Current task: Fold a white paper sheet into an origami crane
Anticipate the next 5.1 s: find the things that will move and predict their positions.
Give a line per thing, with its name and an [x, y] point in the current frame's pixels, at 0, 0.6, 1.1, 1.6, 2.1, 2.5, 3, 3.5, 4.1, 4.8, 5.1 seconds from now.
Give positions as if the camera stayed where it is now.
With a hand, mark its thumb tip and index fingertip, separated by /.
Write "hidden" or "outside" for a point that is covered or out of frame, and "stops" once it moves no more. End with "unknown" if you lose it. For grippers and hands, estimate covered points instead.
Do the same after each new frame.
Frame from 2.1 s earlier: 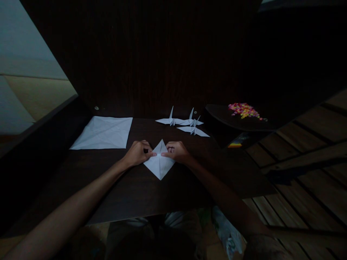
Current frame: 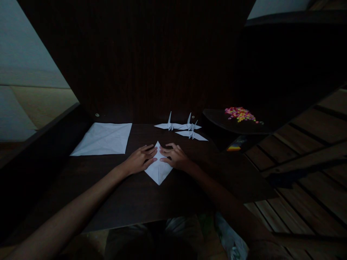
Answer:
partly folded white origami paper: [158, 165] [158, 165] [158, 165] [160, 165] [160, 164] [157, 167] [157, 168] [156, 171] [157, 172] [156, 171] [154, 170]
left hand: [155, 161]/[160, 153] [156, 160]/[159, 154] [156, 161]/[160, 155] [156, 162]/[161, 156] [158, 156]/[156, 145] [156, 149]/[158, 150] [156, 150]/[157, 149] [158, 152]/[160, 152] [159, 153]/[160, 153] [158, 152]/[159, 151] [157, 151]/[158, 150]
right hand: [161, 161]/[158, 152] [161, 160]/[158, 152] [161, 161]/[158, 152] [161, 150]/[162, 140] [160, 147]/[164, 136] [159, 147]/[162, 139] [158, 147]/[162, 141] [157, 148]/[159, 148] [158, 146]/[159, 151] [159, 143]/[158, 147] [157, 147]/[159, 151]

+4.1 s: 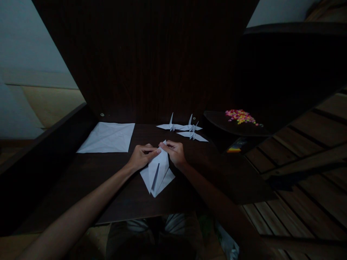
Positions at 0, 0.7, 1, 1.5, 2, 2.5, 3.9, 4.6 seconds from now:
partly folded white origami paper: [158, 170] [157, 169] [156, 168] [156, 168] [159, 167] [159, 165] [161, 162] [161, 165]
right hand: [160, 145]/[161, 150] [161, 142]/[160, 146] [158, 147]/[160, 150] [160, 145]/[161, 149] [163, 142]/[164, 147] [163, 143]/[164, 146] [161, 145]/[164, 141] [161, 144]/[163, 148]

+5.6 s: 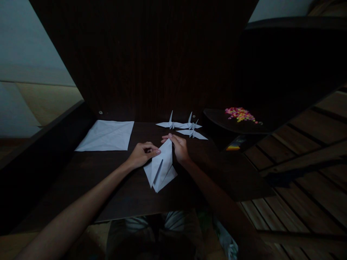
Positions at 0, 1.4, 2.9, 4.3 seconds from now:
left hand: [160, 152]/[160, 153] [160, 152]/[158, 154] [154, 157]/[150, 158] [157, 173]/[159, 152]
right hand: [170, 134]/[163, 138] [161, 143]/[160, 138] [161, 158]/[166, 157] [161, 179]/[159, 157]

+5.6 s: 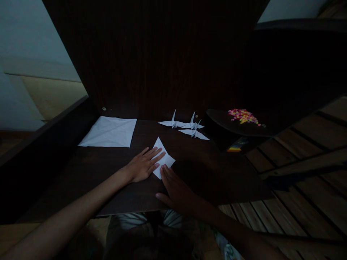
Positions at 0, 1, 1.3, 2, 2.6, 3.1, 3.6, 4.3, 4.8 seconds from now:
partly folded white origami paper: [162, 158] [151, 161] [151, 161] [150, 157] [160, 152] [159, 150] [158, 150] [156, 149] [160, 146]
left hand: [158, 165]/[165, 154] [162, 167]/[168, 160] [163, 167]/[168, 163] [161, 169]/[164, 166] [153, 162]/[164, 163] [158, 162]/[161, 152] [157, 160]/[157, 151] [153, 156]/[151, 148] [154, 150]/[154, 145]
right hand: [157, 199]/[159, 173] [167, 167]/[165, 164] [167, 166]/[165, 166] [167, 173]/[163, 167] [168, 160]/[166, 154] [161, 163]/[164, 156] [160, 164]/[161, 158] [161, 149]/[161, 148] [165, 145]/[167, 142]

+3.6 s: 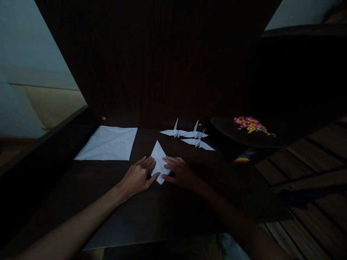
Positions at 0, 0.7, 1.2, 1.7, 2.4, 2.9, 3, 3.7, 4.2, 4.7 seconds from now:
partly folded white origami paper: [159, 162] [158, 161] [162, 159] [157, 161] [156, 168] [154, 164] [154, 164] [154, 172] [156, 184] [155, 190]
left hand: [159, 175]/[159, 164] [155, 170]/[152, 160] [155, 164]/[156, 157] [159, 169]/[158, 151] [151, 159]/[156, 158] [150, 162]/[152, 154] [150, 162]/[153, 152] [153, 161]/[155, 159] [157, 170]/[158, 172] [158, 173]/[158, 176]
right hand: [163, 179]/[163, 172] [163, 162]/[163, 160] [167, 157]/[170, 154] [165, 169]/[161, 153] [160, 185]/[154, 161] [167, 174]/[161, 159] [167, 175]/[161, 159] [165, 177]/[160, 168] [160, 171]/[164, 169] [160, 176]/[164, 177]

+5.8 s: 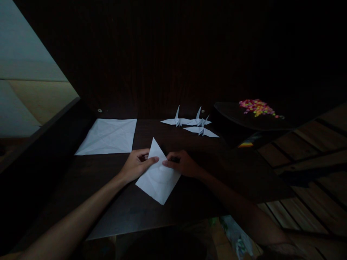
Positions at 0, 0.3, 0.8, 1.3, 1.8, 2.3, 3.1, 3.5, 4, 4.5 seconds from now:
partly folded white origami paper: [158, 173] [157, 177] [159, 174] [159, 177] [162, 156] [161, 154] [162, 154] [163, 159] [164, 157] [161, 162]
left hand: [159, 160]/[159, 159] [156, 161]/[155, 164] [159, 160]/[159, 159] [159, 159]/[159, 161] [158, 154]/[156, 152] [152, 152]/[153, 150] [154, 159]/[157, 152] [156, 156]/[157, 151] [155, 154]/[154, 144] [153, 154]/[155, 146]
right hand: [164, 163]/[167, 166] [163, 167]/[167, 170] [165, 163]/[168, 166] [164, 166]/[168, 170] [170, 153]/[170, 147] [175, 154]/[169, 150] [171, 161]/[168, 150] [168, 155]/[167, 153] [170, 151]/[169, 146] [167, 152]/[173, 157]

